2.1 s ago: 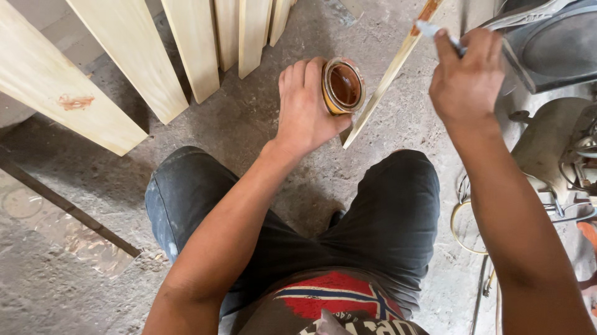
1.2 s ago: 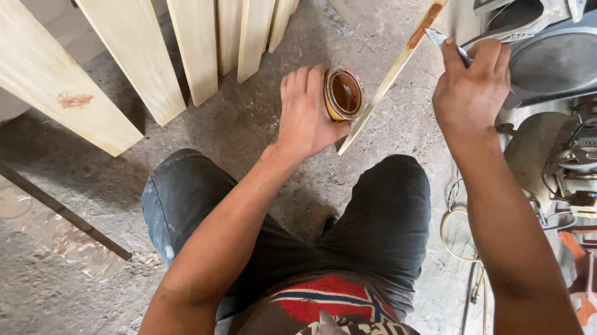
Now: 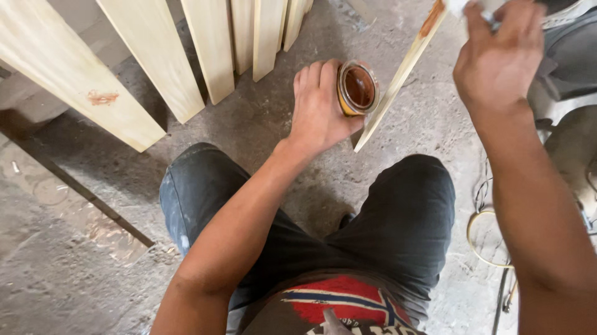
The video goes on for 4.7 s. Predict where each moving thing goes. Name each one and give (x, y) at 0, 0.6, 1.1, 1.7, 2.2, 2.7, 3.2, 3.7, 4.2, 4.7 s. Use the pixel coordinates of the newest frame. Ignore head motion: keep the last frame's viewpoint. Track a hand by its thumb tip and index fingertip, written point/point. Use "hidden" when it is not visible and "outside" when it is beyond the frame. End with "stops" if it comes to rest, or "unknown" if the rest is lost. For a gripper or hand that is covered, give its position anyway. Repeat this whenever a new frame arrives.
small open can of brown wood filler: (357, 88) (356, 97) (364, 114) (327, 104) (401, 61) (455, 44) outside hidden hidden hidden
small putty knife with dark handle: (483, 15) (422, 94) (429, 118) (444, 92) (392, 83) (396, 75) (447, 45) outside hidden hidden
left hand: (355, 118)/(338, 63) (352, 122)/(344, 72) (358, 137)/(358, 85) (350, 125)/(307, 77) (413, 96)/(387, 7) (464, 81)/outside (559, 27)/outside unknown
right hand: (475, 46)/(467, 21) (438, 108)/(423, 98) (444, 131)/(438, 119) (446, 108)/(455, 92) (391, 95)/(396, 82) (398, 88)/(402, 75) (445, 58)/(450, 47) outside unknown

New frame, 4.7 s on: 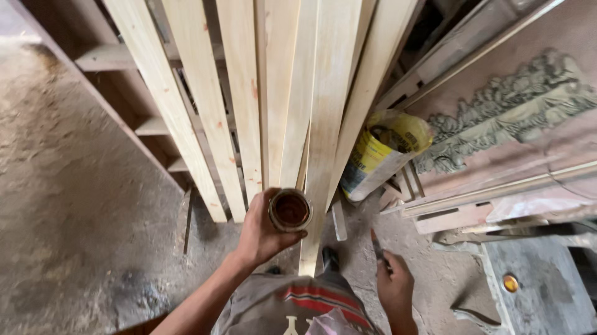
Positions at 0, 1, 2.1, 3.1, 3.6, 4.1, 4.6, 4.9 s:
small open can of brown wood filler: (289, 210) (280, 192) (357, 151) (250, 114) (234, 121) (229, 122) (232, 125) (234, 132)
small putty knife with dark handle: (379, 251) (351, 2) (381, 180) outside outside outside outside outside
left hand: (302, 234)/(281, 189) (304, 202)/(254, 182) (368, 173)/(346, 130) (275, 131)/(229, 96) (254, 137)/(222, 104) (250, 134)/(218, 106) (251, 138)/(221, 108) (252, 144)/(227, 115)
right hand: (380, 260)/(384, 250) (364, 16)/(357, 4) (380, 143)/(348, 147) outside outside outside outside outside

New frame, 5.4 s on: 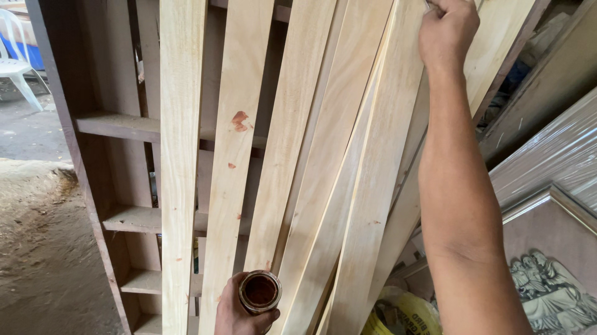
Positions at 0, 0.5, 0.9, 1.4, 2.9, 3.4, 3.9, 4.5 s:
small open can of brown wood filler: (259, 291) (266, 299) outside outside outside outside outside outside
small putty knife with dark handle: (434, 6) (381, 149) (358, 331) outside outside outside outside outside
long pale wooden plank: (378, 177) (378, 177) (378, 177) (378, 177) hidden hidden (292, 178) (292, 178)
left hand: (278, 308)/(253, 270) (285, 319)/(258, 281) outside/(327, 311) outside/(394, 316) unknown
right hand: (432, 15)/outside (388, 162)/(383, 165) outside/(346, 326) outside outside outside outside outside

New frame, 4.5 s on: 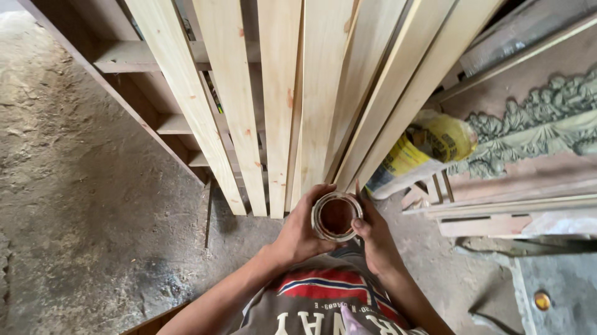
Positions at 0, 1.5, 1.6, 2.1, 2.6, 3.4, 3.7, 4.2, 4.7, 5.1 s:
small open can of brown wood filler: (337, 217) (264, 135) (263, 135) (255, 136) (245, 137) (248, 139) (243, 141) (240, 135) (232, 141) (298, 140)
small putty knife with dark handle: (359, 233) (331, 61) (329, 72) outside (341, 10) (320, 36) outside (317, 49) (398, 136) (427, 156)
left hand: (341, 244)/(326, 183) (284, 155)/(255, 120) (284, 155)/(253, 119) (278, 157)/(244, 119) (271, 155)/(230, 121) (271, 157)/(235, 125) (266, 157)/(237, 123) (264, 149)/(231, 118) (255, 152)/(220, 129) (321, 153)/(288, 126)
right hand: (355, 222)/(354, 191) (328, 73)/(313, 55) (329, 75)/(312, 58) outside (346, 14)/outside (330, 36)/(310, 19) outside (330, 56)/(326, 42) (403, 139)/(404, 132) (430, 158)/(430, 151)

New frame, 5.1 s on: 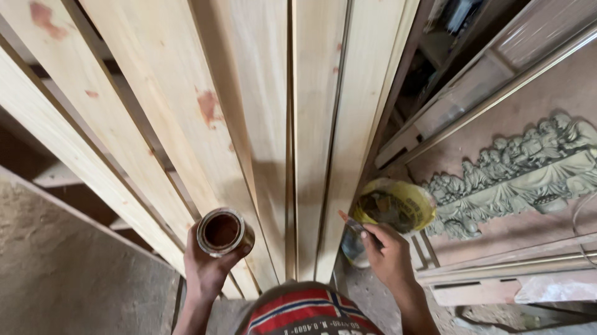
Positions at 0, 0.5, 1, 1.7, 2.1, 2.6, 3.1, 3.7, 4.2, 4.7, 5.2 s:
small open can of brown wood filler: (223, 233) (253, 261) (222, 334) outside outside outside outside (275, 324) (280, 319) stops
small putty knife with dark handle: (362, 231) (385, 230) (380, 257) outside outside outside outside (280, 300) (283, 300) (273, 301) (275, 301)
left hand: (245, 245)/(214, 218) (280, 273)/(239, 246) outside/(204, 323) outside outside outside outside (284, 331)/(267, 319) (289, 330)/(272, 314) stops
right hand: (364, 234)/(365, 226) (384, 232)/(383, 222) (383, 260)/(381, 249) outside outside outside outside (283, 301)/(279, 300) (288, 301)/(282, 300) (280, 303)/(272, 302) (283, 303)/(273, 303)

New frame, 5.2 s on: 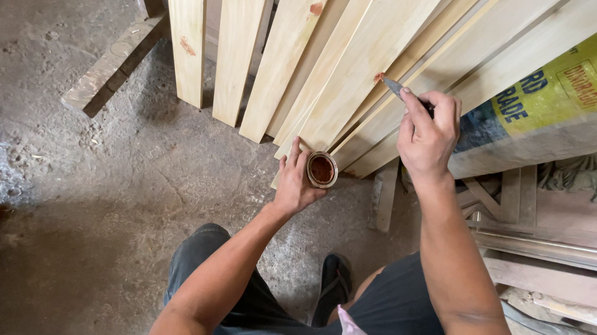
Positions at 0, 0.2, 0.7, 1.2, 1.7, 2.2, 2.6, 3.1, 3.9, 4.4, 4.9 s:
small open can of brown wood filler: (321, 169) (322, 169) (322, 168) (323, 168) (323, 166) (287, 151) (257, 140) (266, 144) (266, 135) (265, 138) (271, 139)
small putty knife with dark handle: (403, 93) (403, 91) (398, 94) (401, 86) (371, 95) (394, 94) (352, 134) (333, 143) (330, 142) (348, 115) (377, 80)
left hand: (324, 195)/(311, 153) (324, 194)/(311, 151) (324, 193)/(311, 150) (326, 193)/(312, 150) (326, 191)/(311, 149) (302, 170)/(275, 135) (279, 154)/(244, 128) (285, 160)/(257, 136) (287, 150)/(257, 128) (286, 154)/(257, 131) (288, 155)/(262, 131)
right hand: (410, 111)/(403, 91) (410, 109)/(402, 89) (405, 109)/(398, 93) (403, 108)/(395, 92) (379, 111)/(371, 94) (406, 113)/(396, 98) (364, 139)/(356, 133) (349, 150)/(338, 142) (342, 147)/(331, 141) (363, 126)/(351, 111) (390, 100)/(379, 84)

